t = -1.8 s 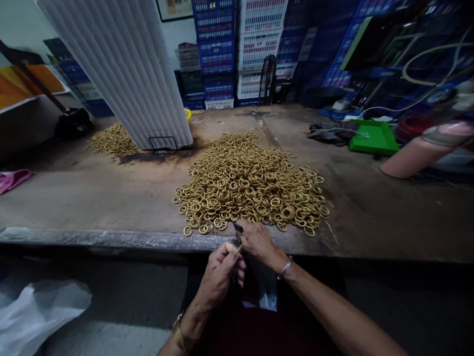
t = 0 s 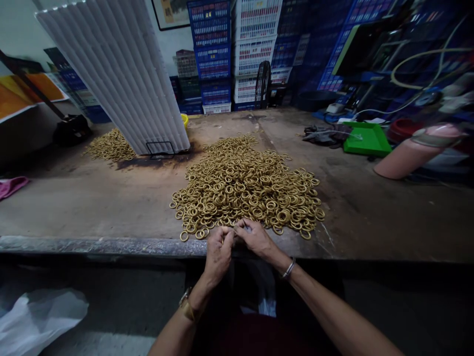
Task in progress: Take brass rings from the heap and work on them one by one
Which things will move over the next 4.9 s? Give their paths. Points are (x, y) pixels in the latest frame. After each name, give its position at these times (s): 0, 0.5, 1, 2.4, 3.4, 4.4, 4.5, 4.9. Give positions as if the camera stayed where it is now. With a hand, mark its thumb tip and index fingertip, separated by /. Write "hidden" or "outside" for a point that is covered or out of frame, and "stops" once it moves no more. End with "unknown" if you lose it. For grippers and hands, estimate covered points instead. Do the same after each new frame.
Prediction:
small black trimming tool: (247, 227) (249, 238) (240, 246) (215, 228) (267, 238) (210, 237) (205, 235) (205, 232)
brass ring: (234, 233) (236, 239) (236, 241) (198, 268) hidden hidden hidden hidden
brass ring: hidden hidden hidden (203, 233) (251, 248) (204, 254) (195, 258) (189, 264)
left hand: (234, 231)/(235, 238) (234, 238)/(236, 246) (237, 241)/(236, 249) (200, 252)/(202, 254) (249, 247)/(249, 254) (202, 251)/(205, 257) (193, 253)/(195, 257) (187, 249)/(191, 250)
right hand: (235, 227)/(237, 233) (241, 237)/(239, 242) (244, 249)/(240, 251) (211, 233)/(210, 235) (255, 239)/(257, 246) (213, 242)/(209, 237) (207, 240)/(205, 234) (211, 237)/(208, 233)

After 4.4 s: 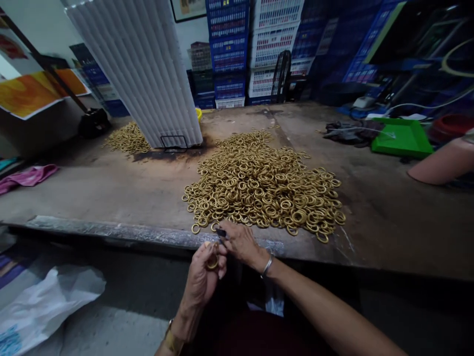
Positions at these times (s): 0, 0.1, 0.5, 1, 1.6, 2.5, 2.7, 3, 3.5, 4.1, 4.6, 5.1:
small black trimming tool: (221, 231) (216, 229) (216, 227) (264, 225) (271, 242) (279, 255) (273, 255) (278, 238) (265, 221) (290, 228) (289, 229) (286, 227)
brass ring: (216, 247) (207, 250) (201, 255) hidden hidden hidden hidden hidden hidden hidden hidden hidden
brass ring: hidden hidden hidden (247, 232) (258, 242) (273, 246) (274, 248) (279, 272) hidden hidden hidden hidden
left hand: (214, 244)/(217, 250) (206, 245)/(207, 250) (199, 241)/(203, 242) (237, 240)/(237, 234) (266, 246)/(261, 253) (278, 247)/(276, 257) (275, 249)/(273, 260) (279, 273)/(276, 281) (266, 280)/(258, 287) (266, 240)/(264, 233) (272, 226)/(271, 229) (272, 226)/(270, 233)
right hand: (224, 236)/(220, 231) (218, 234)/(216, 228) (222, 232)/(219, 227) (249, 230)/(252, 234) (262, 241)/(261, 242) (279, 256)/(273, 257) (279, 258)/(271, 256) (281, 243)/(276, 237) (268, 225)/(267, 221) (278, 223)/(275, 227) (274, 226)/(274, 233) (272, 224)/(275, 230)

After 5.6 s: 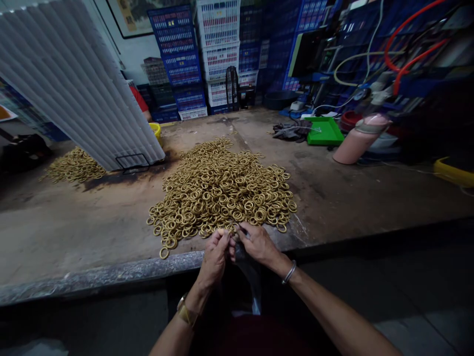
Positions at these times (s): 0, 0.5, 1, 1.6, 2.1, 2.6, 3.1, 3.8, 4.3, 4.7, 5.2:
small black trimming tool: (242, 230) (237, 235) (243, 228) (244, 229) (244, 234) (243, 240) (242, 232) (235, 225) (246, 226) (245, 230) (245, 231)
brass ring: (233, 234) (231, 237) (228, 234) (232, 243) (230, 242) (231, 241) (231, 246) (219, 258) hidden hidden hidden
left hand: (229, 234)/(231, 239) (231, 237)/(233, 243) (225, 233)/(227, 239) (230, 239)/(229, 243) (231, 242)/(230, 243) (230, 243)/(229, 245) (230, 246)/(229, 249) (221, 242)/(222, 249) (228, 241)/(230, 233) (229, 240)/(233, 240) (227, 241)/(229, 251)
right hand: (239, 232)/(237, 235) (244, 237)/(238, 236) (230, 229)/(232, 238) (232, 229)/(230, 231) (233, 237)/(228, 235) (239, 240)/(234, 243) (247, 239)/(240, 236) (235, 229)/(237, 223) (235, 233)/(237, 232) (231, 230)/(236, 238) (233, 233)/(235, 240)

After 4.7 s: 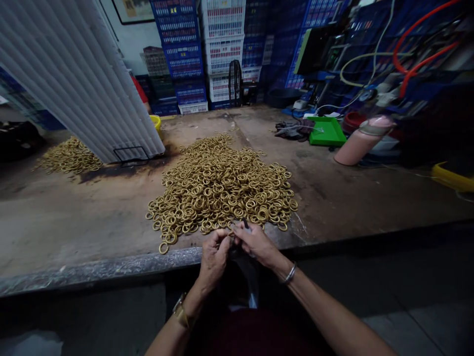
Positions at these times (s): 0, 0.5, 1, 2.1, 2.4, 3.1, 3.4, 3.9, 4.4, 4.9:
small black trimming tool: (247, 227) (246, 228) (235, 236) (242, 235) (243, 229) (240, 236) (233, 245) (229, 220) (243, 221) (240, 227)
brass ring: (232, 235) (231, 238) (229, 242) (231, 238) (229, 240) (229, 240) (229, 240) (224, 263) hidden hidden
left hand: (231, 237)/(234, 237) (228, 238)/(230, 247) (229, 240)/(229, 250) (229, 236)/(230, 235) (228, 237)/(229, 240) (226, 239)/(229, 248) (226, 240)/(227, 251) (224, 247)/(225, 257) (221, 232)/(221, 233) (225, 234)/(226, 237)
right hand: (233, 227)/(237, 235) (234, 230)/(235, 237) (240, 241)/(232, 237) (235, 236)/(235, 241) (232, 232)/(236, 240) (235, 237)/(234, 242) (237, 245)/(232, 246) (232, 225)/(230, 220) (233, 221)/(232, 226) (229, 227)/(228, 230)

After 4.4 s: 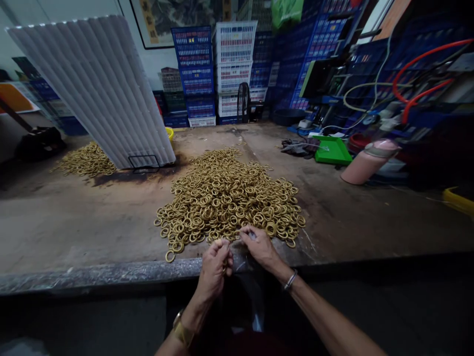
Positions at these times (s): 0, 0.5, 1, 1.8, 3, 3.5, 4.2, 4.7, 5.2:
small black trimming tool: (251, 234) (248, 240) (249, 239) (242, 240) (258, 237) (251, 247) (253, 244) (242, 245) (235, 234)
brass ring: (237, 240) (233, 241) (235, 247) (243, 267) hidden hidden hidden hidden hidden
brass ring: hidden hidden hidden hidden (246, 250) (237, 249) (239, 250) (237, 255) (225, 257)
left hand: (230, 244)/(229, 245) (233, 245)/(234, 249) (236, 246)/(237, 253) (241, 268)/(240, 279) (239, 256)/(246, 251) (239, 251)/(240, 257) (238, 251)/(238, 259) (239, 256)/(238, 265) (224, 252)/(227, 253)
right hand: (241, 233)/(240, 238) (238, 239)/(236, 242) (238, 237)/(240, 249) (247, 246)/(241, 241) (246, 247)/(250, 250) (238, 245)/(241, 253) (242, 242)/(242, 251) (245, 252)/(238, 247) (238, 237)/(237, 235)

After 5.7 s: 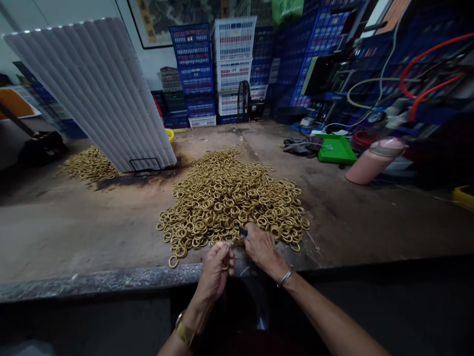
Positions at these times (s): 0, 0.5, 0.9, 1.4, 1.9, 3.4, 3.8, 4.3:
small black trimming tool: (243, 232) (250, 234) (251, 231) (254, 237) (248, 253) (239, 230) (245, 234) (245, 239)
brass ring: hidden (238, 238) (239, 238) (240, 246) (243, 252) hidden hidden hidden
brass ring: hidden hidden hidden hidden hidden (225, 234) (230, 238) (235, 242)
left hand: (229, 245)/(230, 250) (234, 233)/(235, 236) (239, 239)/(241, 243) (238, 246)/(239, 255) (242, 250)/(241, 260) (224, 234)/(225, 237) (231, 239)/(233, 245) (231, 242)/(232, 249)
right hand: (249, 237)/(246, 234) (243, 232)/(239, 232) (241, 231)/(241, 241) (241, 236)/(243, 247) (252, 256)/(245, 257) (227, 231)/(230, 240) (233, 235)/(233, 239) (239, 239)/(238, 245)

